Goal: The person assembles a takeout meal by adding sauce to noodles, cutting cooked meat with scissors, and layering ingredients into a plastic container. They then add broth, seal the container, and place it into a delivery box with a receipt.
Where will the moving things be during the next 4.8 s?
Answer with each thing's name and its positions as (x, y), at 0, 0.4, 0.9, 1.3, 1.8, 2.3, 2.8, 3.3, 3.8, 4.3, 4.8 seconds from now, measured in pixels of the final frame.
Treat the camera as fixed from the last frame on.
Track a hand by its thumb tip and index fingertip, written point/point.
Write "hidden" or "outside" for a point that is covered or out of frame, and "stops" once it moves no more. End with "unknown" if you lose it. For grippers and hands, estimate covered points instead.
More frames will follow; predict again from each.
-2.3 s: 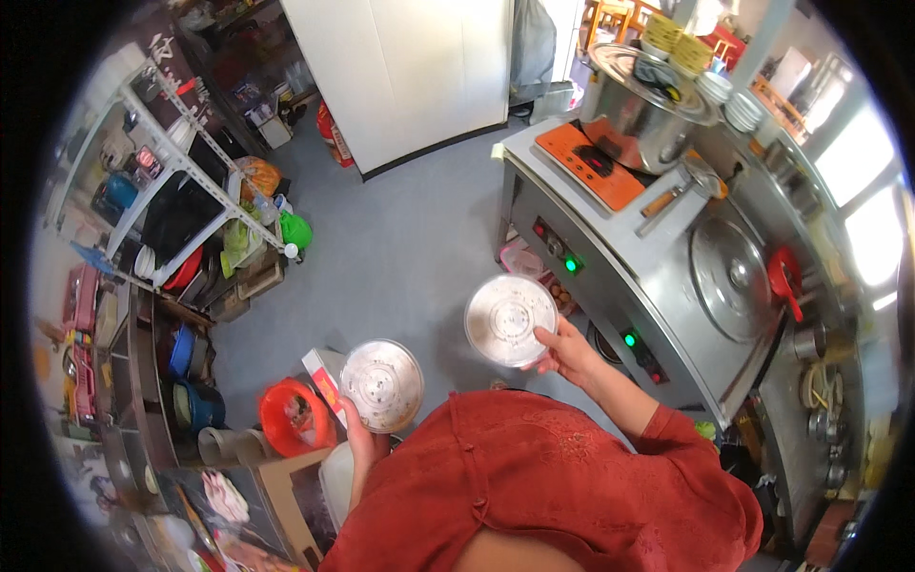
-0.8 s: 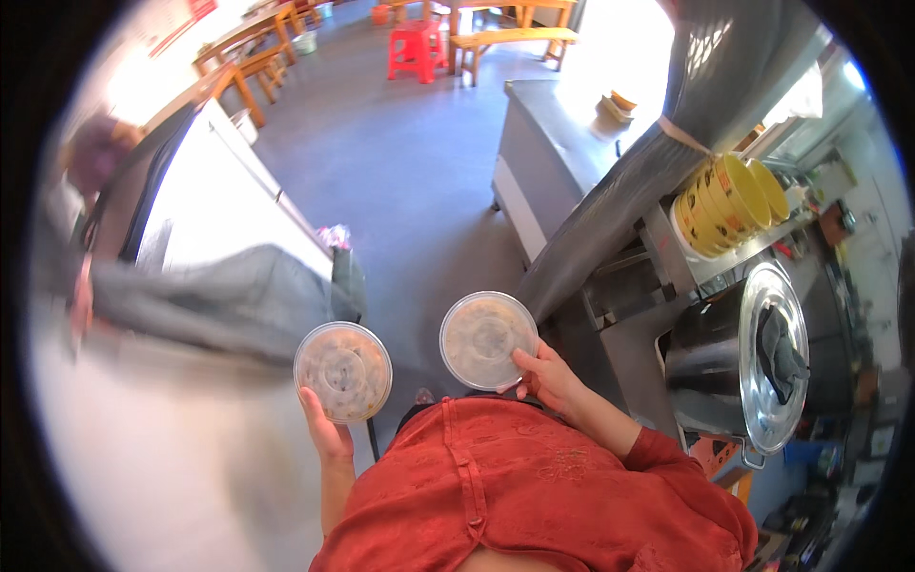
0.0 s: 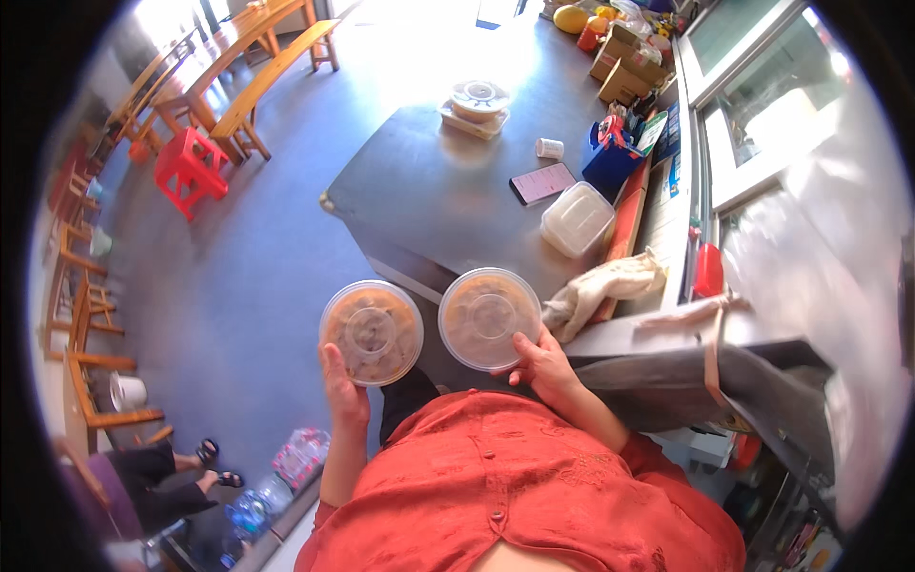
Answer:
round lidded plastic food container: (370, 332) (398, 202) (426, 180) (447, 141) (447, 141) (447, 141) (447, 141) (447, 141) (447, 141) (425, 182) (411, 197)
round lidded plastic food container: (489, 319) (485, 229) (493, 208) (497, 202) (508, 168) (508, 168) (508, 168) (508, 168) (508, 168) (488, 170) (473, 146)
curled white paper receipt: (549, 149) (549, 149) (549, 149) (549, 149) (562, 168) (552, 178) (547, 183) (565, 132) (526, 136) stops
left hand: (325, 348)/(336, 326) (363, 197)/(380, 199) (404, 165)/(413, 177) (494, 137)/(501, 148) (551, 173)/(556, 173) (532, 178)/(553, 178) (522, 178)/(542, 175) (539, 142)/(562, 138) (476, 107)/(489, 95) (405, 192)/(407, 187) (391, 207)/(392, 197)
right hand: (517, 333)/(512, 317) (507, 267)/(509, 265) (504, 251)/(510, 255) (512, 245)/(507, 253) (557, 231)/(553, 231) (577, 175)/(574, 173) (582, 171)/(582, 171) (595, 244)/(594, 244) (518, 252)/(517, 257) (512, 234)/(513, 234) (503, 202)/(498, 206)

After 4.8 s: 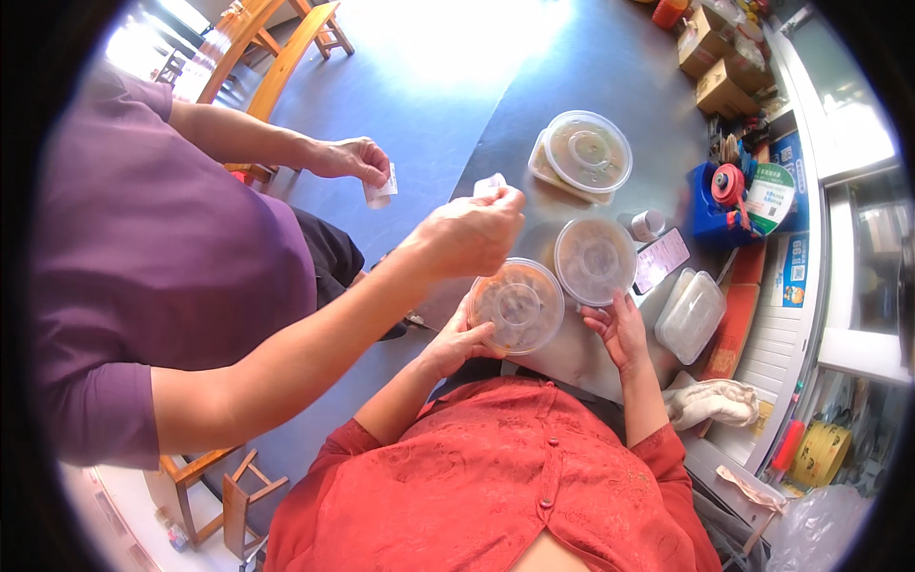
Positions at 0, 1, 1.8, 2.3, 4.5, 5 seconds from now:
round lidded plastic food container: (515, 305) (586, 474) (636, 554) (680, 548) (843, 399) (856, 311)
round lidded plastic food container: (595, 260) (605, 324) hidden hidden hidden hidden
white printed order slip: (490, 187) (490, 187) (490, 187) (490, 187) (804, 547) hidden
left hand: (494, 324)/(486, 288) (565, 484)/(579, 443) (646, 553)/(653, 539) (682, 556)/(687, 528) (839, 385)/(833, 380) (851, 298)/(845, 295)
right hand: (616, 292)/(605, 285) (598, 489)/(601, 466) (657, 561)/(650, 542) (700, 550)/(693, 536) unknown

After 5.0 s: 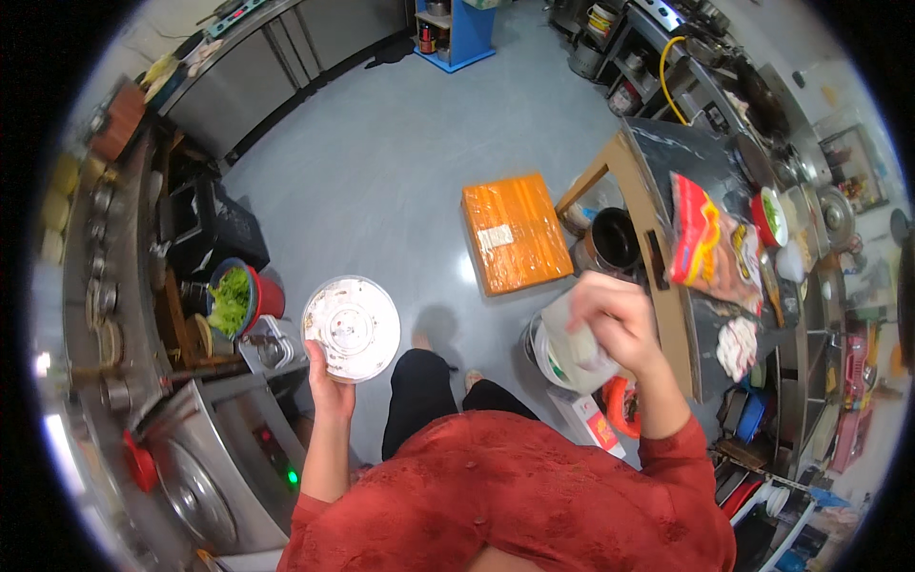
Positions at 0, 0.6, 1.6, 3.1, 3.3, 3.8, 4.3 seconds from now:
round lidded plastic food container: (350, 329) (376, 196) (501, 216) (514, 222) (514, 223) (516, 227) hidden
orange-taped foam box lid: (516, 232) (512, 226) (541, 213) (533, 203) (530, 200) (528, 197) (512, 185)
left hand: (304, 341)/(325, 318) (345, 182)/(361, 193) (490, 204)/(492, 207) (507, 211)/(504, 214) (504, 212)/(503, 218) (506, 217)/(504, 226) (460, 200)/(462, 204)
right hand: (582, 317)/(576, 322) (489, 216)/(485, 205) (514, 207)/(508, 201) (501, 198)/(499, 192) (499, 194)/(498, 190) (497, 192)/(497, 189) (484, 194)/(483, 183)

